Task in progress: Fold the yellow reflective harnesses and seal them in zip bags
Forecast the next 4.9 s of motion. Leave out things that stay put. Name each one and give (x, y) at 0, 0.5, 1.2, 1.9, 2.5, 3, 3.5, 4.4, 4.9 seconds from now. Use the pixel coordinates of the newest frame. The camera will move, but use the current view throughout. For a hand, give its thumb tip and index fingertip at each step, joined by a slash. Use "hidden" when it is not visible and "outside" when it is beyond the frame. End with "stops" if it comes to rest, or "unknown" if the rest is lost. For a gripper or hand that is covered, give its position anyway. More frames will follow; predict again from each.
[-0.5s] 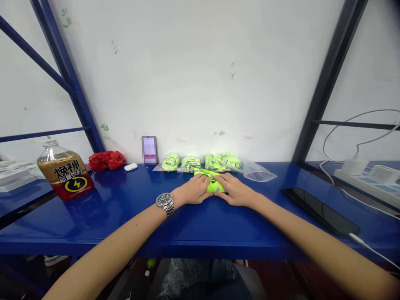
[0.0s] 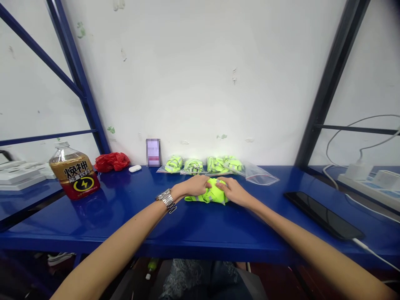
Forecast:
yellow reflective harness: (210, 192) (206, 189) (208, 183) (208, 174) (215, 171) (207, 169) (203, 159) (216, 165) (217, 167)
left hand: (204, 188)/(207, 190) (205, 183)/(209, 180) (207, 192)/(204, 185) (199, 174)/(206, 163) (214, 173)/(211, 155) (217, 164)/(209, 157) (209, 156)/(203, 146) (217, 162)/(208, 154) (214, 159)/(215, 159)
right hand: (215, 182)/(214, 187) (206, 196)/(206, 178) (206, 183)/(209, 183) (208, 179)/(211, 169) (212, 172)/(217, 162) (204, 183)/(207, 164) (218, 162)/(201, 165) (220, 161)/(221, 161) (216, 164)/(220, 158)

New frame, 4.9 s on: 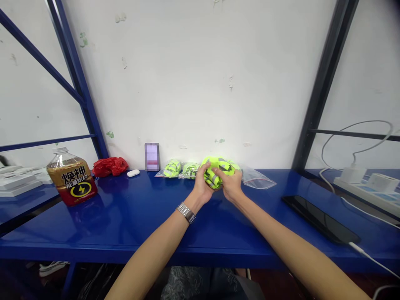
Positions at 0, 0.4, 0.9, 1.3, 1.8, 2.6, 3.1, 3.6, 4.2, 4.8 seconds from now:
yellow reflective harness: (216, 172) (213, 171) (211, 171) (215, 173) (218, 173) (231, 161) (239, 157) (239, 156) (231, 163) (228, 170)
clear zip bag: (258, 179) (258, 179) (258, 179) (258, 179) (258, 179) (258, 179) (258, 179) (232, 185) (199, 193) (200, 190)
left hand: (213, 164)/(214, 164) (215, 164)/(209, 162) (212, 165)/(203, 160) (216, 167)/(211, 162) unknown
right hand: (215, 169)/(219, 163) (212, 171)/(215, 166) (211, 170)/(211, 165) (212, 178)/(213, 170) (212, 176)/(215, 169) (225, 164)/(229, 158) (233, 158)/(237, 153) (233, 159)/(236, 154) (226, 165)/(229, 159) (224, 173)/(224, 167)

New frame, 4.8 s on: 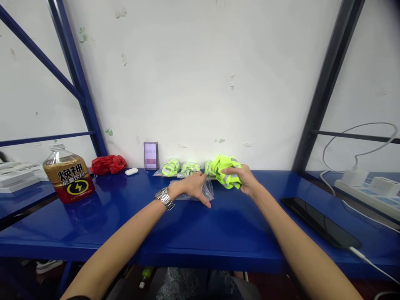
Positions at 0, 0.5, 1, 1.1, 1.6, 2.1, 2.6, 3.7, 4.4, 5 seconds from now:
yellow reflective harness: (227, 171) (219, 187) (217, 191) (217, 190) (214, 183) (213, 180) (215, 179) (212, 176) stops
clear zip bag: (198, 190) (184, 184) (183, 183) (184, 181) (193, 167) (197, 159) (207, 158) (195, 163) stops
left hand: (210, 208)/(210, 180) (207, 200)/(208, 163) (205, 201)/(216, 174) (209, 201)/(215, 173) (204, 179)/(203, 182) (209, 183)/(209, 187) (203, 176)/(203, 180) (207, 189)/(207, 194) (202, 180)/(203, 184) (200, 179)/(197, 185)
right hand: (223, 173)/(223, 167) (215, 189)/(213, 182) (210, 194)/(208, 183) (210, 193)/(208, 183) (207, 188)/(213, 173) (208, 180)/(216, 172) (213, 171)/(214, 170) (213, 171)/(217, 171) (210, 173)/(216, 169) (207, 175)/(210, 169)

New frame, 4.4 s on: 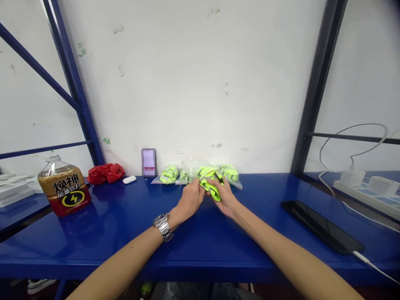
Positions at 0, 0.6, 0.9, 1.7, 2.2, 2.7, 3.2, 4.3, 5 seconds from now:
yellow reflective harness: (211, 182) (208, 182) (207, 180) (212, 185) (207, 192) (208, 199) (203, 196) (202, 197) (200, 191)
clear zip bag: (194, 170) (192, 172) (190, 172) (193, 180) (183, 191) (187, 194) (195, 195) (203, 198) (203, 195)
left hand: (201, 187)/(201, 190) (198, 186)/(195, 192) (197, 185)/(195, 191) (209, 199)/(204, 189) (199, 202)/(200, 175) (209, 207)/(206, 181) (208, 201)/(210, 183) (212, 204)/(211, 178) (211, 204)/(219, 182)
right hand: (208, 179)/(214, 175) (204, 181)/(208, 175) (203, 186)/(207, 176) (209, 189)/(211, 178) (210, 191)/(206, 184) (204, 194)/(209, 190) unknown

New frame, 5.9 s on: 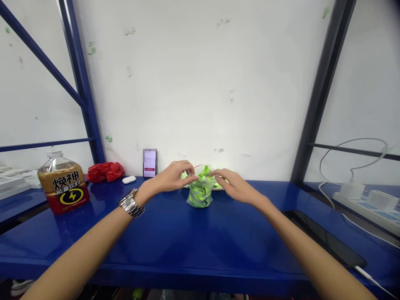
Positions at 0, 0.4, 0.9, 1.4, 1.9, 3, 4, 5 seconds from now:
yellow reflective harness: (201, 188) (200, 191) (198, 191) (199, 195) (198, 194) (198, 194) (200, 197) (201, 202)
clear zip bag: (201, 187) (200, 189) (198, 188) (199, 192) (198, 192) (198, 191) (200, 193) (201, 198)
left hand: (198, 179)/(195, 178) (199, 177)/(197, 177) (197, 176)/(196, 176) (192, 176)/(192, 177) (191, 177)/(193, 179) (189, 174)/(190, 176) (191, 176)/(185, 177) (194, 177)/(194, 180)
right hand: (217, 177)/(209, 175) (203, 187)/(203, 178) (209, 190)/(208, 172) (197, 188)/(204, 191) unknown

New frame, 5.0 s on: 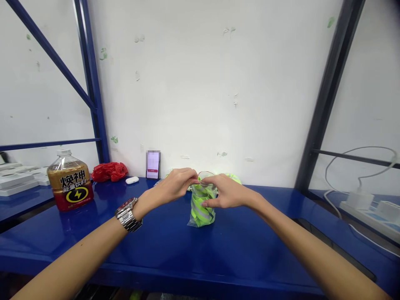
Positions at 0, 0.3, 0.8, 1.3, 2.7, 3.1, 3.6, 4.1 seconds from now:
yellow reflective harness: (203, 205) (204, 208) (210, 205) (205, 212) (204, 211) (204, 214) (202, 208) (203, 209)
clear zip bag: (203, 201) (204, 203) (209, 200) (205, 207) (204, 205) (204, 209) (201, 202) (203, 203)
left hand: (197, 180)/(197, 183) (202, 192)/(200, 176) (216, 221)/(215, 202) (203, 183)/(200, 190) (199, 176)/(200, 185) (203, 182)/(200, 192) (200, 175)/(201, 180) (197, 193)/(195, 193)
right hand: (203, 205)/(200, 190) (207, 204)/(204, 191) (215, 213)/(211, 199) (211, 214)/(204, 196) (203, 209)/(204, 198) (196, 222)/(201, 205) (204, 206)/(213, 198) (224, 193)/(224, 194)

